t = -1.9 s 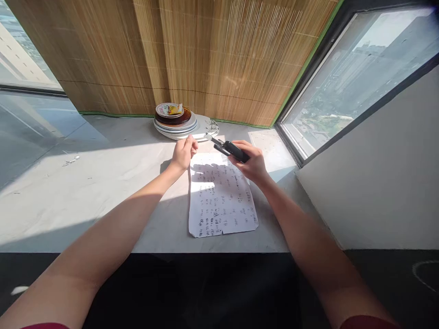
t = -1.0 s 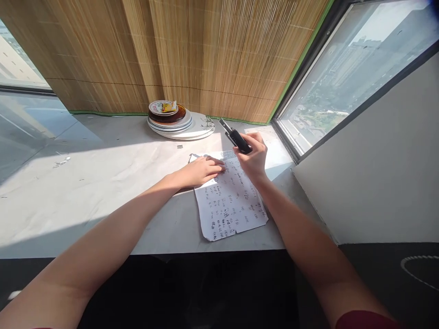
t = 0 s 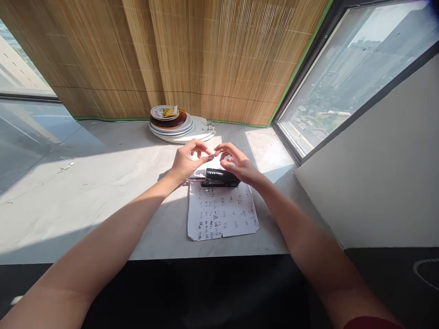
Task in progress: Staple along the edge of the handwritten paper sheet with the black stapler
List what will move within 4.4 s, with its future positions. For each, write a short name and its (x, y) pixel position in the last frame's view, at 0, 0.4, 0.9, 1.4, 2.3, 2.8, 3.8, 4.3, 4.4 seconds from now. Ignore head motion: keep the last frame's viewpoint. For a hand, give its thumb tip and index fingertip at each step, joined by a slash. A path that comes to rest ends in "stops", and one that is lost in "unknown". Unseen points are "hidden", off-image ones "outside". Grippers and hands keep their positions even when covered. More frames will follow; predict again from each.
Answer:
black stapler: (221, 178) (221, 178) (221, 178) (221, 171) (228, 163) (228, 163) (237, 161) (235, 156) (247, 147)
small strip of staples: (213, 154) (227, 153) (242, 152) (256, 150) (256, 150) (256, 150) hidden hidden hidden
left hand: (215, 156)/(206, 151) (190, 143)/(190, 144) (187, 151)/(188, 153) (196, 144)/(199, 143) (212, 165)/(214, 162) (213, 166)/(213, 162) (213, 166)/(214, 161) (215, 166)/(219, 156) (215, 171)/(222, 162)
right hand: (218, 162)/(213, 157) (239, 146)/(234, 144) (248, 147)/(246, 150) (216, 176)/(216, 170) (223, 168)/(225, 164) (223, 168)/(224, 163) (229, 167)/(230, 161) (229, 159)/(229, 152) (240, 149)/(240, 144)

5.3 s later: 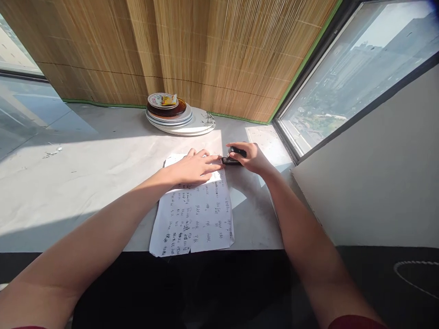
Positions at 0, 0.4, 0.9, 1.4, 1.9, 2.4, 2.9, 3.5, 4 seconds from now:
right hand: (230, 154)/(225, 149) (231, 155)/(224, 149) (229, 157)/(223, 153) (230, 156)/(224, 152) (230, 157)/(223, 152) (228, 158)/(222, 154) (226, 159)/(220, 157) (223, 160)/(221, 162) (238, 161)/(240, 157)

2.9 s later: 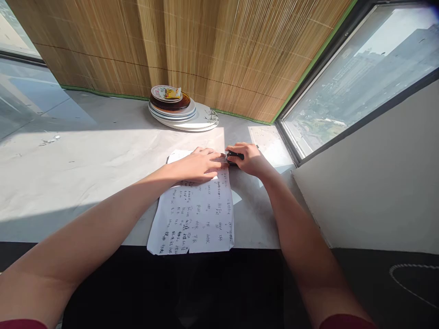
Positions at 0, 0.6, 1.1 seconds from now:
black stapler: (234, 157) (232, 158) (243, 154)
right hand: (228, 156)/(222, 154) (226, 158)/(223, 160) (240, 160)/(242, 155)

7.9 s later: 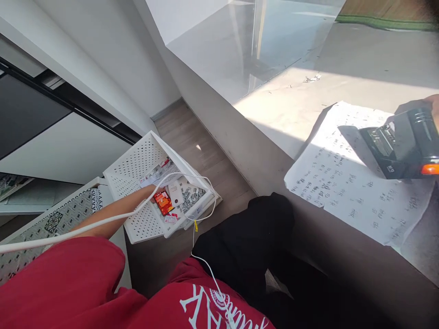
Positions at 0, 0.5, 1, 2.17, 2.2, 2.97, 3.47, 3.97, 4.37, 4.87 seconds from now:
black stapler: (403, 144) (403, 144) (403, 144) outside outside outside outside outside outside outside

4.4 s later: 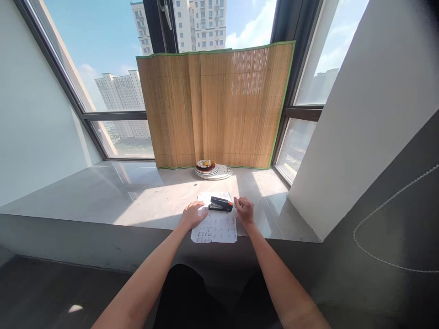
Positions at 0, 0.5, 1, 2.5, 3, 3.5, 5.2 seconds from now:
left hand: (207, 212)/(205, 205) (207, 212)/(201, 198) (207, 212)/(201, 200) (197, 202)/(196, 196) (213, 207)/(213, 210) (216, 207)/(214, 211) (196, 187)/(197, 184)
right hand: (234, 197)/(236, 209) (232, 201)/(240, 208) (218, 207)/(219, 201) (220, 203)/(219, 197) (217, 205)/(216, 202) (215, 212)/(209, 212) (245, 198)/(245, 200)

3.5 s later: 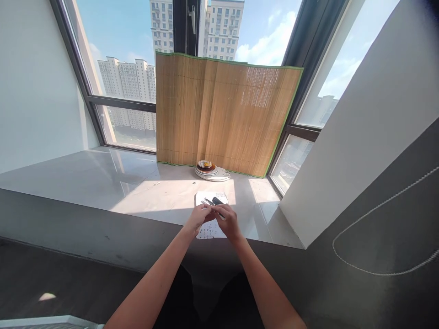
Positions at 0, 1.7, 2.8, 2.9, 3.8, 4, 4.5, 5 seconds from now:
left hand: (216, 206)/(213, 210) (196, 186)/(198, 182) (202, 198)/(205, 196) (204, 200)/(208, 200) (209, 201)/(212, 202) stops
right hand: (215, 211)/(210, 210) (241, 202)/(241, 204) (219, 209)/(222, 204) (219, 211)/(221, 208) stops

